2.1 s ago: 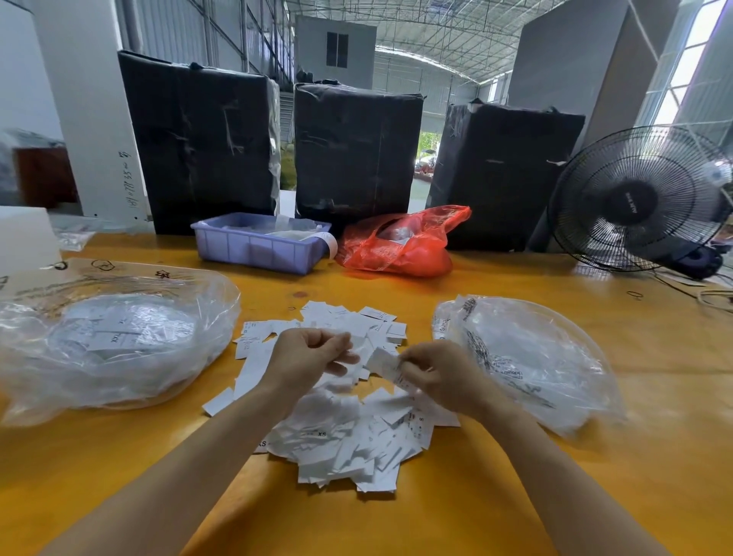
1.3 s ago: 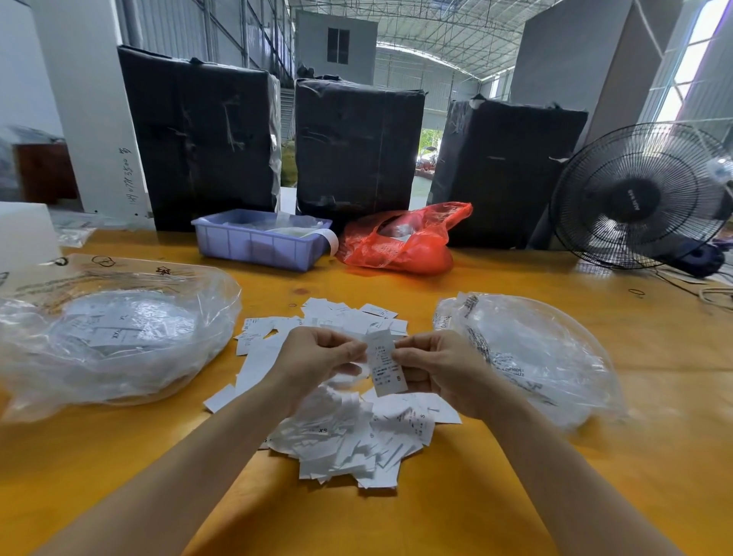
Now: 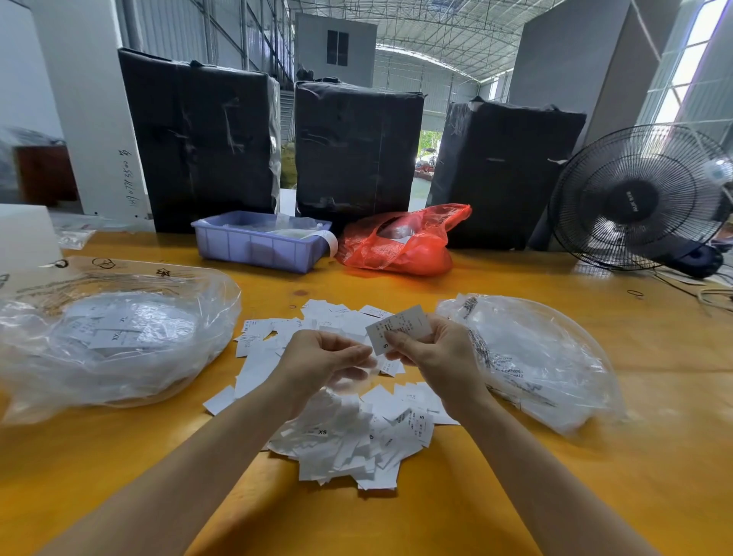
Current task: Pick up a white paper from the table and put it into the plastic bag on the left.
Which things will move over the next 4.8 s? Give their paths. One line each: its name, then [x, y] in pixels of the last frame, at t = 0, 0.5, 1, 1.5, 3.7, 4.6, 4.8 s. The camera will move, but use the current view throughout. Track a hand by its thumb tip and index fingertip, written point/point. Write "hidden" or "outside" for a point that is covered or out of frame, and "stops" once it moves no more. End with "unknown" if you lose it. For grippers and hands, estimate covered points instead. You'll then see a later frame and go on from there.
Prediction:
white printed paper label: [399, 329] [399, 329] [394, 341] [386, 356] hidden hidden hidden
left hand: [372, 349]/[371, 353] [370, 348]/[369, 351] [362, 344]/[365, 351] [369, 344]/[373, 360] [94, 303]/[90, 283] [365, 339]/[357, 349] [350, 332]/[351, 346]
right hand: [387, 334]/[390, 328] [387, 333]/[391, 327] [380, 346]/[382, 343] [378, 352]/[376, 358] [513, 345]/[519, 369] [375, 339]/[371, 348] [379, 325]/[373, 328]

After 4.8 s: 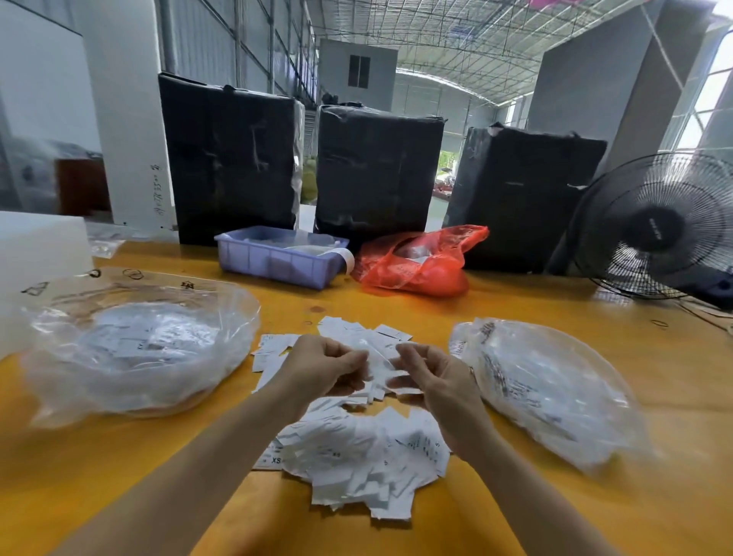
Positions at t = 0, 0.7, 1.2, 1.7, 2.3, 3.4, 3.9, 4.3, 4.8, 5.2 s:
white printed paper label: hidden hidden hidden hidden [400, 400] [420, 367] [411, 367] [411, 371] [400, 381] [383, 378]
small clear plastic pouch: [379, 366] [364, 370] [385, 361] [386, 368] [352, 353] [369, 350] [367, 353] [365, 356] [370, 361] [371, 373]
left hand: [367, 353]/[368, 367] [373, 386]/[369, 369] [370, 372]/[362, 370] [383, 369]/[371, 374] [369, 367]/[347, 343] [378, 369]/[365, 343] [384, 361]/[365, 344] [384, 359]/[368, 345] [383, 365]/[368, 351] [395, 379]/[376, 358]
right hand: [397, 348]/[390, 350] [370, 388]/[362, 371] [393, 371]/[404, 349] [391, 372]/[398, 365] [398, 396]/[403, 405] [415, 351]/[415, 345] [406, 350]/[408, 344] [404, 353]/[407, 345] [391, 368]/[391, 361] [378, 390]/[398, 346]

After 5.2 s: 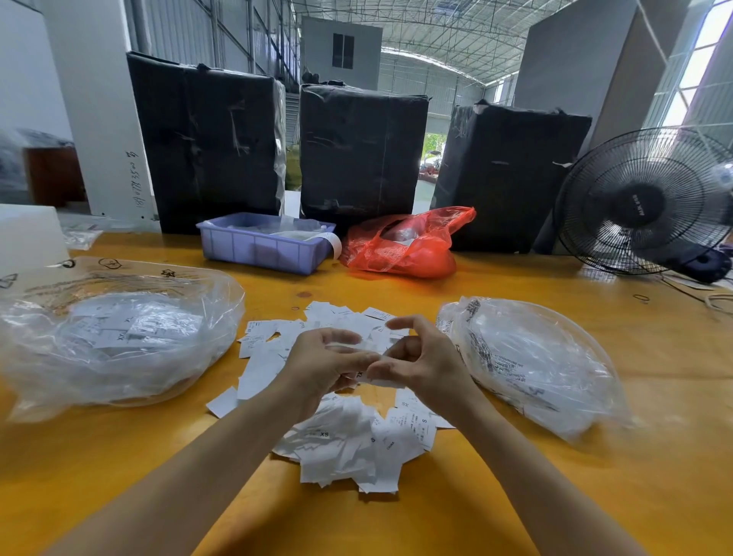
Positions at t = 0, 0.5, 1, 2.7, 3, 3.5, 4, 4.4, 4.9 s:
white printed paper label: [369, 358] [364, 337] [381, 330] [390, 359] [278, 296] hidden hidden hidden hidden
small clear plastic pouch: [357, 353] [356, 337] [376, 334] [390, 359] [278, 293] hidden hidden hidden hidden
left hand: [381, 358]/[362, 339] [378, 343]/[351, 327] [359, 311]/[370, 339] [388, 370]/[383, 372] [270, 300]/[264, 302] unknown
right hand: [364, 369]/[383, 326] [371, 345]/[385, 326] [398, 329]/[388, 333] [398, 334]/[408, 326] [475, 309]/[474, 303] [521, 358]/[525, 360] [539, 351]/[531, 352] [548, 323]/[550, 326] [370, 353]/[368, 342]

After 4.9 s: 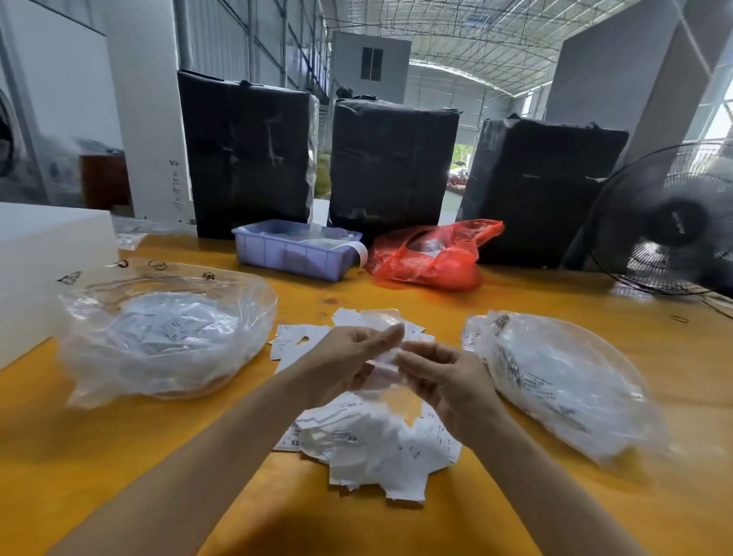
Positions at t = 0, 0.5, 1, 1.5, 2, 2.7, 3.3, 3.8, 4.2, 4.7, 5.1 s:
white printed paper label: hidden hidden hidden hidden [435, 411] [419, 361] [436, 341] [426, 335] [420, 344] [422, 342] [427, 337]
small clear plastic pouch: [385, 350] [374, 325] [372, 344] [362, 336] [372, 342] [379, 334] [385, 369] stops
small clear plastic pouch: [395, 361] [413, 361] hidden hidden hidden hidden hidden hidden hidden hidden hidden
left hand: [405, 327]/[407, 350] [381, 329]/[384, 338] [382, 351]/[384, 344] [386, 340]/[363, 330] [392, 349]/[384, 339] [400, 350]/[388, 330] [405, 360]/[395, 357] [404, 370]/[388, 354] stops
right hand: [400, 362]/[397, 351] [428, 340]/[432, 333] [543, 368]/[531, 364] [414, 436]/[416, 410] [426, 398]/[428, 400] [404, 340]/[405, 346] [437, 349]/[445, 321] [425, 334]/[425, 330] [420, 343]/[417, 340] [424, 342]/[419, 337] [428, 337]/[425, 334]

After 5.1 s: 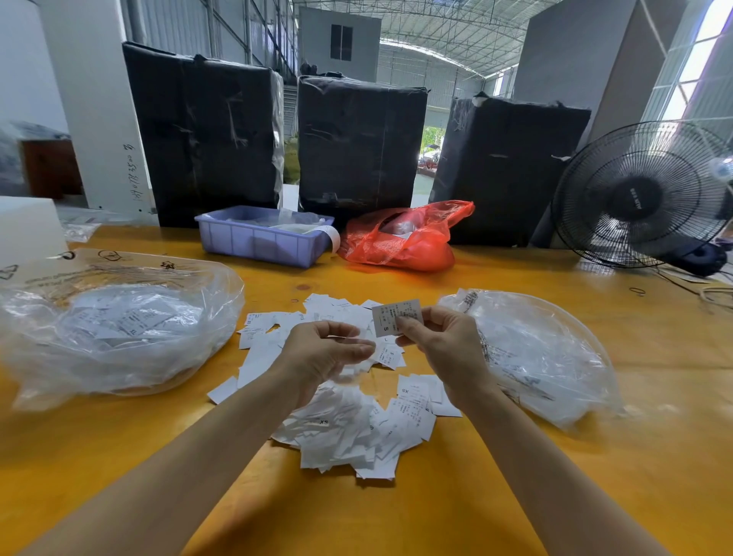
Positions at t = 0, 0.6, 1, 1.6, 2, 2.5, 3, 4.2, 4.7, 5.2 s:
white printed paper label: [396, 318] [397, 320] [394, 321] [388, 327] [382, 339] [369, 342] [349, 333] [349, 333] [159, 280] hidden
small clear plastic pouch: [355, 352] [355, 353] [354, 353] [355, 352] [359, 347] [363, 345] [349, 333] [349, 333] [159, 280] hidden
left hand: [372, 355]/[358, 335] [373, 353]/[359, 335] [373, 352]/[357, 335] [373, 355]/[359, 335] [367, 343]/[355, 331] [378, 345]/[361, 332] [353, 313]/[349, 318] [360, 306]/[357, 310] [158, 280]/[142, 283] [177, 287]/[137, 273]
right hand: [397, 317]/[395, 314] [398, 319]/[395, 315] [395, 321]/[392, 316] [387, 328]/[386, 323] [381, 342]/[379, 336] [376, 330]/[362, 348] [360, 328]/[361, 314] [362, 317]/[360, 315] [546, 295]/[540, 291] [504, 344]/[508, 348]

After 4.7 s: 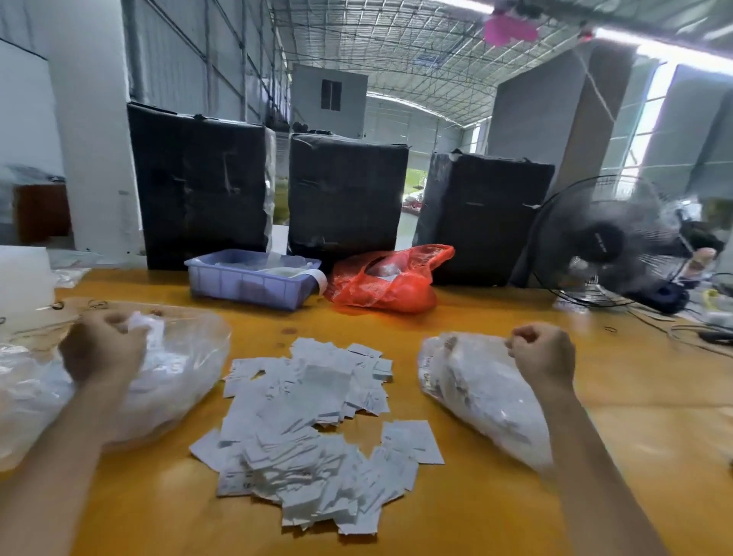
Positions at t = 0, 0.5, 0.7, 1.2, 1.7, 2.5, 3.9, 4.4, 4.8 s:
small clear plastic pouch: hidden hidden hidden [353, 348] [332, 365] [311, 369] [328, 375] stops
left hand: [144, 329]/[128, 332] [162, 335]/[123, 321] [180, 326]/[151, 297] [344, 316]/[360, 351] [340, 371]/[323, 359] [313, 349]/[310, 355] [347, 378]/[335, 363] stops
right hand: [519, 339]/[514, 335] [484, 387]/[487, 390] [507, 363]/[502, 367] [353, 329]/[349, 331] [352, 332]/[347, 345] [357, 391]/[367, 377] [353, 331]/[355, 338] [352, 336]/[354, 345] [351, 341]/[353, 351]

